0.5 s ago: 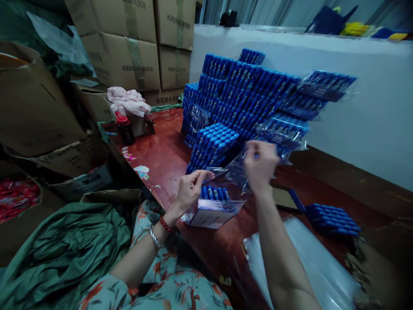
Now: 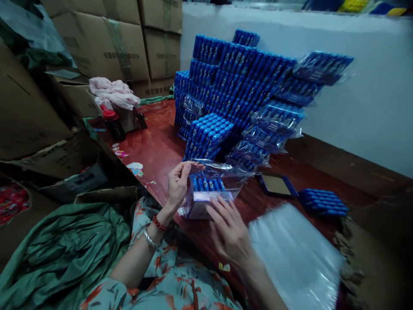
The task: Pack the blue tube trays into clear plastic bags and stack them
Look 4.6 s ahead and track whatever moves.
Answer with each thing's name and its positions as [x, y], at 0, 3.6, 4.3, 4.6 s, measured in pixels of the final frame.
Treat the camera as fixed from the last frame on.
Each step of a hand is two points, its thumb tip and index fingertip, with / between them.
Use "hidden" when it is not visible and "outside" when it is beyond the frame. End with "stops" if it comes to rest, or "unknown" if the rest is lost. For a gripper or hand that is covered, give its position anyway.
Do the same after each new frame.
bagged tray of blue tubes: [208, 196] [299, 95] stops
shallow blue cardboard tray: [277, 185] [277, 185] [255, 218] [215, 198]
left hand: [191, 162]/[198, 165] [179, 216]/[182, 224] [218, 150]/[187, 123] [216, 146]/[191, 119]

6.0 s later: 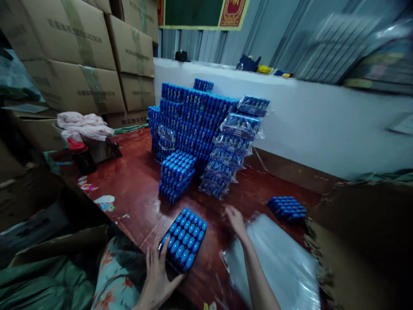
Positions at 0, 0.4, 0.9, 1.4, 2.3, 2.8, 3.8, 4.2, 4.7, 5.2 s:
clear plastic bag: hidden [263, 266] [263, 266] [261, 270] [258, 277] [249, 267] [198, 210] [190, 197] [190, 221] [184, 220]
left hand: [179, 266]/[167, 238] [192, 245]/[193, 218] [199, 245]/[200, 221] [200, 239]/[192, 219] [236, 258]/[241, 252] [237, 238]/[230, 242] [173, 192]/[176, 191] [165, 199]/[167, 204] [165, 237]/[168, 242] [168, 240]/[169, 242]
right hand: [230, 205]/[229, 203] [250, 161]/[248, 162] [227, 282]/outside unknown

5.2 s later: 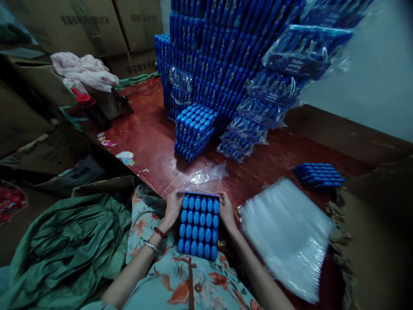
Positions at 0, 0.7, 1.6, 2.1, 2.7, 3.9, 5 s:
shallow blue cardboard tray: [199, 227] [199, 227] [199, 227] [199, 227] [199, 227] [199, 227] [200, 194]
block of blue tubes: [199, 226] [199, 226] [199, 226] [199, 226] [199, 226] [199, 226] [201, 179]
clear plastic bag: [201, 179] [208, 179] [206, 182] [197, 182] [196, 188] [202, 223] [204, 166]
left hand: [185, 193]/[186, 194] [187, 187]/[187, 192] [177, 208]/[182, 208] [172, 206]/[175, 207] [173, 210]/[181, 208] [175, 246]/[174, 258] [185, 140]/[185, 136]
right hand: [217, 195]/[215, 194] [223, 193]/[218, 194] [226, 217]/[220, 214] [223, 215]/[217, 214] [222, 207]/[215, 207] [222, 263]/[220, 263] [231, 144]/[236, 133]

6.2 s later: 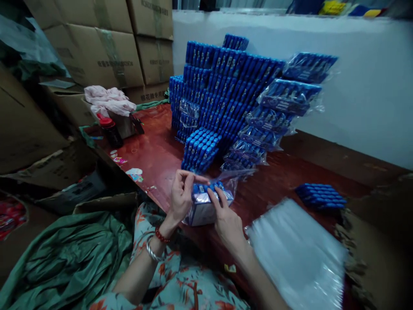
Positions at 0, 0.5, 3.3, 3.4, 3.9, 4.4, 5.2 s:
shallow blue cardboard tray: [208, 209] [212, 203] [311, 72] stops
block of blue tubes: [208, 196] [210, 196] [318, 61] stops
clear plastic bag: [213, 193] [215, 196] [317, 63] stops
block of blue tubes: [203, 144] [203, 144] [203, 144] [203, 144] [203, 144] [204, 145] [206, 194]
left hand: [194, 178]/[195, 181] [212, 232]/[223, 232] [199, 200]/[202, 194] [190, 186]/[188, 178] [209, 160]/[182, 136] [212, 159]/[184, 137] [210, 216]/[185, 196]
right hand: [222, 215]/[208, 192] [248, 200]/[240, 186] unknown

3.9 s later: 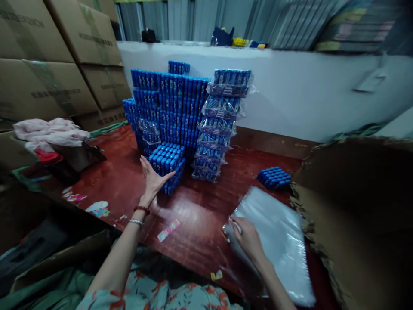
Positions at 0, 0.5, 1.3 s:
block of blue tubes: [166, 160] [167, 160] [178, 208]
left hand: [174, 173]/[141, 156] [177, 172]/[143, 157] [186, 230]/[153, 218]
right hand: [231, 224]/[226, 220] [255, 188]/[257, 188] [192, 189]/[187, 187]

